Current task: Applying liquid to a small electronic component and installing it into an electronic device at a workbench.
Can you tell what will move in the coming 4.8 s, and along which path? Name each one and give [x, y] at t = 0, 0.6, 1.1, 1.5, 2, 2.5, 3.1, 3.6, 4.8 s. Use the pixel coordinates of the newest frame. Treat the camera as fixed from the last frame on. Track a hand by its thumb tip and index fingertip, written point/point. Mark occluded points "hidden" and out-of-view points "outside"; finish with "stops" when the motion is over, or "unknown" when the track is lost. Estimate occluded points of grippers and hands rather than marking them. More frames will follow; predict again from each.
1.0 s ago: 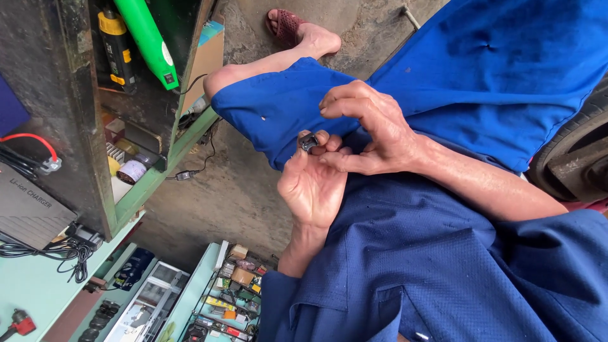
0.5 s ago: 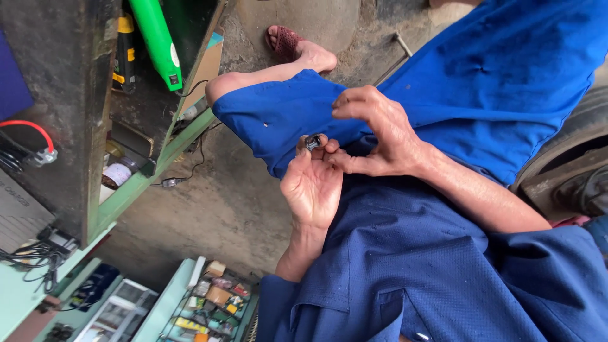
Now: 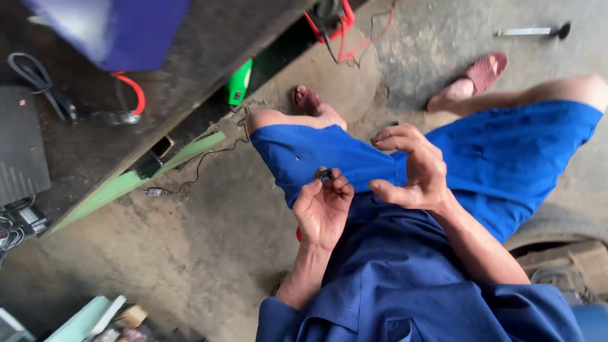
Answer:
small black square electronic component: [326, 176] [314, 170] [339, 175] [348, 175] [339, 171] [324, 168] [339, 149] [336, 153] [295, 175]
left hand: [320, 181]/[323, 175] [305, 176]/[311, 171] [331, 181]/[335, 175] [344, 182]/[343, 169] [340, 180]/[325, 161] [321, 176]/[314, 162] [339, 158]/[329, 165] [327, 158]/[331, 163] [289, 178]/[291, 168]
right hand: [366, 181]/[377, 146] [312, 173]/[316, 145] [339, 179]/[346, 165] [360, 182]/[357, 159] [386, 159]/[391, 117] [427, 91]/[431, 86] [398, 107]/[401, 100] [403, 108]/[406, 99] [400, 100]/[403, 97]

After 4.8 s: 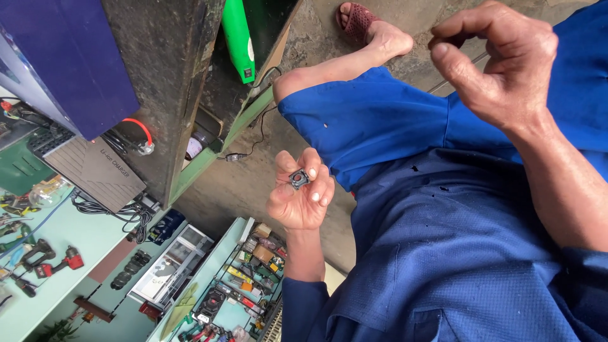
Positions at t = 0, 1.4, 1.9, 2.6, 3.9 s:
small black square electronic component: [298, 180] [356, 143] [497, 157] [532, 162] [525, 159]
left hand: [292, 183]/[292, 174] [351, 149]/[349, 132] [483, 159]/[491, 144] [514, 160]/[524, 142] [506, 159]/[511, 141]

